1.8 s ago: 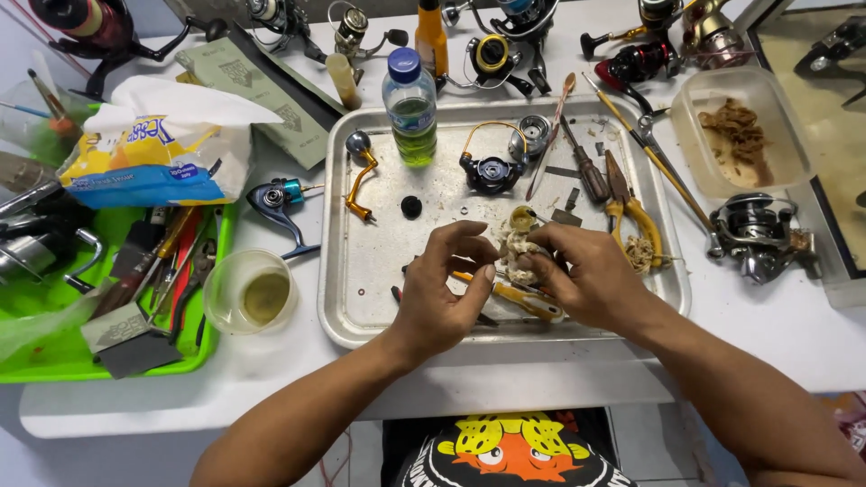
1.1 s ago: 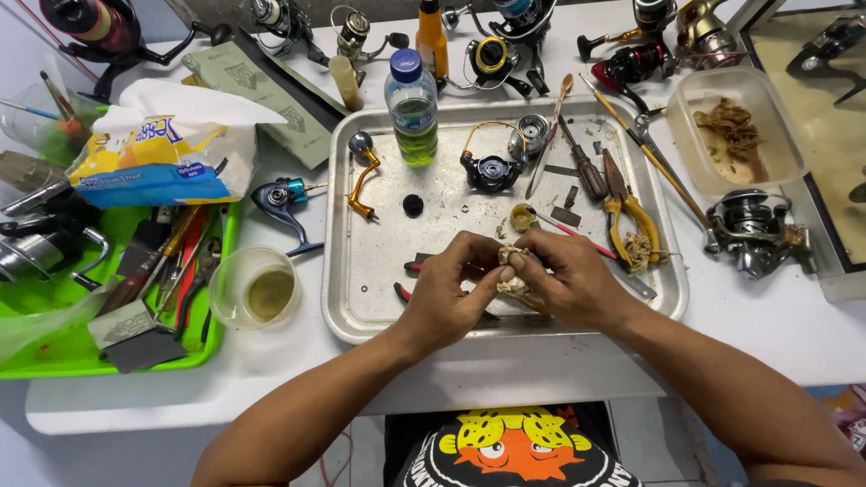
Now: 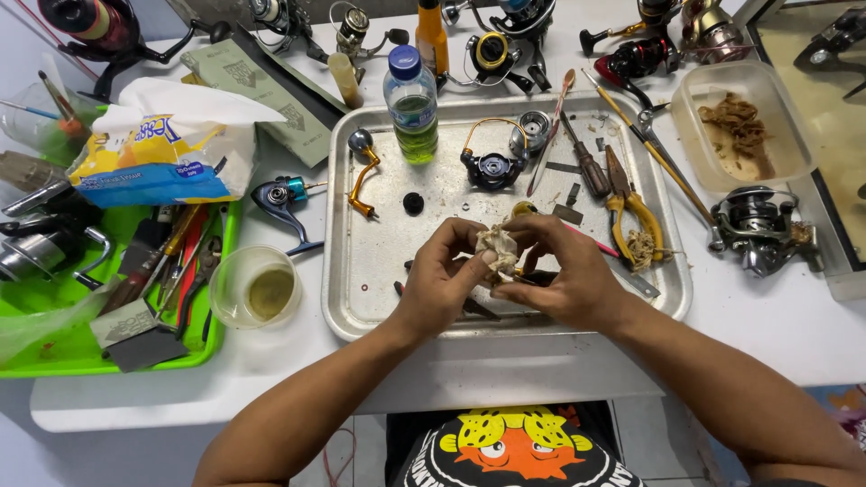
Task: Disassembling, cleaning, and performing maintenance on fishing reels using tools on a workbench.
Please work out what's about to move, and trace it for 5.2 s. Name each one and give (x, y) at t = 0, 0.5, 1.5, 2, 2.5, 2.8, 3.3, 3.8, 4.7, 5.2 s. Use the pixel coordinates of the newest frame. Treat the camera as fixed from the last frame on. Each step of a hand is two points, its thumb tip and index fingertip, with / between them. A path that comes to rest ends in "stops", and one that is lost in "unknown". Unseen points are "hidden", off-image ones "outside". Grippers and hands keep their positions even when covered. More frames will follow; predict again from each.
crumpled stained tissue: (498, 252) (506, 248) (503, 250) (413, 178) (422, 212) (448, 233) (618, 283) (600, 291) stops
left hand: (498, 256)/(490, 249) (499, 262)/(497, 229) (505, 266)/(497, 247) (408, 190)/(392, 190) (423, 203)/(411, 196) (458, 226)/(435, 190) (422, 203)/(419, 183) (386, 187)/(384, 179) (327, 166)/(318, 149) (313, 174)/(298, 146)
right hand: (494, 292)/(505, 222) (523, 241)/(520, 250) (507, 253)/(511, 248) (511, 242)/(509, 234) (448, 221)/(448, 211) (458, 251)/(452, 208) (636, 283)/(632, 264) (612, 220)/(610, 190) (525, 233)/(531, 220) (378, 282)/(371, 277)

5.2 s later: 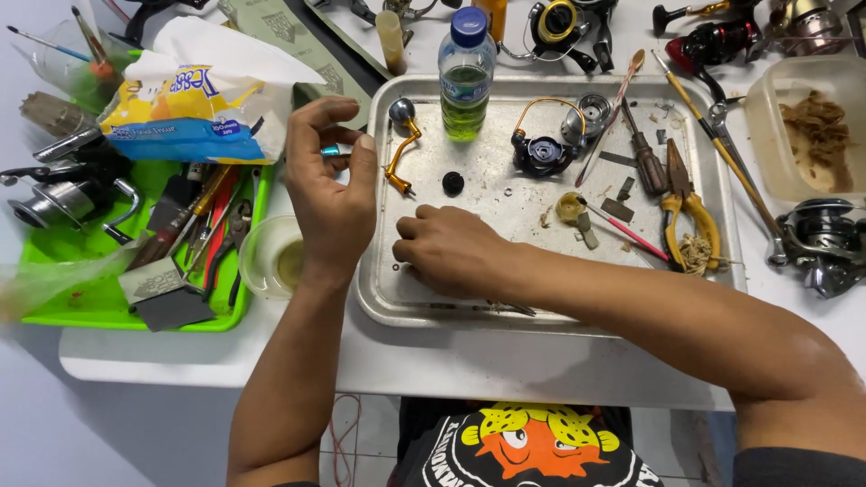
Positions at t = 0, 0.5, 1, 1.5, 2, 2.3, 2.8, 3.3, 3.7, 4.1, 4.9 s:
crumpled stained tissue: (695, 307) (695, 307) (695, 307) (695, 307) (671, 298) (683, 284) (551, 234) (582, 247) (570, 249) (572, 245) (563, 264)
tiny brown washer: (395, 266) (453, 245) (520, 220) (516, 221) (528, 233) (539, 236) hidden hidden hidden (543, 260) hidden
left hand: (363, 143)/(350, 110) (373, 141)/(368, 123) (515, 224)/(508, 185) (508, 229)/(489, 178) (523, 236)/(503, 189) (533, 241)/(515, 192) (527, 252)/(517, 194) (532, 259)/(526, 220) (535, 260)/(525, 208) (529, 263)/(522, 208) (527, 266)/(530, 198)
right hand: (412, 262)/(405, 256) (397, 263)/(391, 255) (530, 219)/(527, 213) (568, 219)/(565, 196) (679, 315)/(689, 287) (689, 295)/(697, 275) (549, 251)/(547, 233) (574, 256)/(574, 256) (556, 258)/(558, 254) (568, 252)/(565, 247) (551, 274)/(544, 267)

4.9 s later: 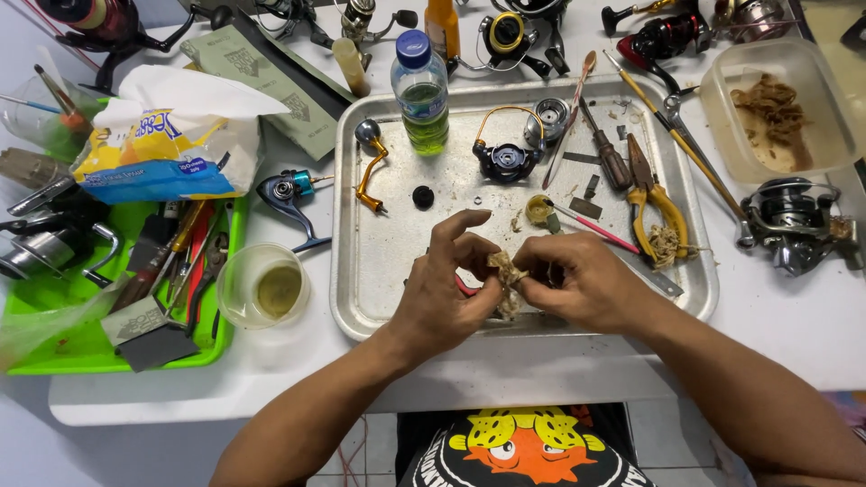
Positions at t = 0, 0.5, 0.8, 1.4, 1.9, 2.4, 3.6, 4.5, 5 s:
crumpled stained tissue: (507, 280) (511, 259) (517, 260) (509, 267) (627, 260) (626, 264) (512, 270) (649, 302) (635, 305)
left hand: (493, 278)/(486, 212) (498, 270)/(481, 206) (496, 266)/(476, 206) (497, 284)/(487, 224) (393, 213)/(407, 194) (370, 232)/(397, 206) (506, 269)/(507, 255) (457, 233)/(456, 211) (495, 274)/(498, 255)
right hand: (518, 284)/(512, 277) (522, 264)/(516, 261) (531, 261)/(526, 253) (519, 277)/(523, 267) (652, 265)/(643, 246) (656, 268)/(642, 248) (533, 266)/(528, 259) (670, 306)/(651, 279) (609, 194)/(605, 164)

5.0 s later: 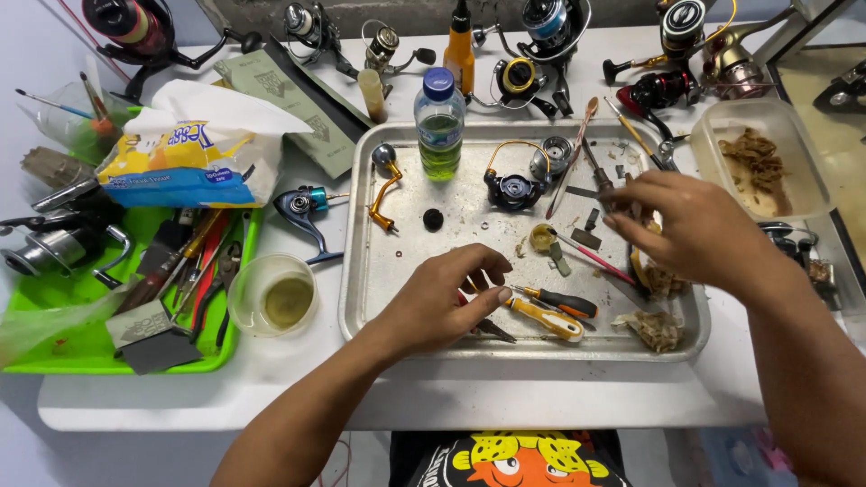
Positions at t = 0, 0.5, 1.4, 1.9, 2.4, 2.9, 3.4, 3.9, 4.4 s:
blue fishing reel body: (299, 204) (299, 204) (297, 206) (288, 196) (348, 144) (446, 236) (325, 186) (315, 198) (213, 236)
red-handled pliers: (480, 319) (480, 319) (480, 319) (480, 319) (480, 319) (480, 319) (480, 319) (445, 310) (382, 223)
left hand: (504, 295)/(507, 277) (508, 310)/(517, 293) (458, 303)/(457, 288) (428, 293)/(432, 272) (321, 291)/(318, 250) (473, 252)/(470, 224) (354, 192)/(337, 173) (345, 204)/(317, 173) (253, 235)/(209, 205)
right hand: (610, 226)/(606, 198) (472, 208)/(470, 192) (308, 248)/(323, 246) (288, 212)/(291, 216) (384, 216)/(369, 209) (493, 273)/(498, 280) (517, 307)/(523, 291) (450, 334)/(473, 297) (390, 247)/(408, 219)

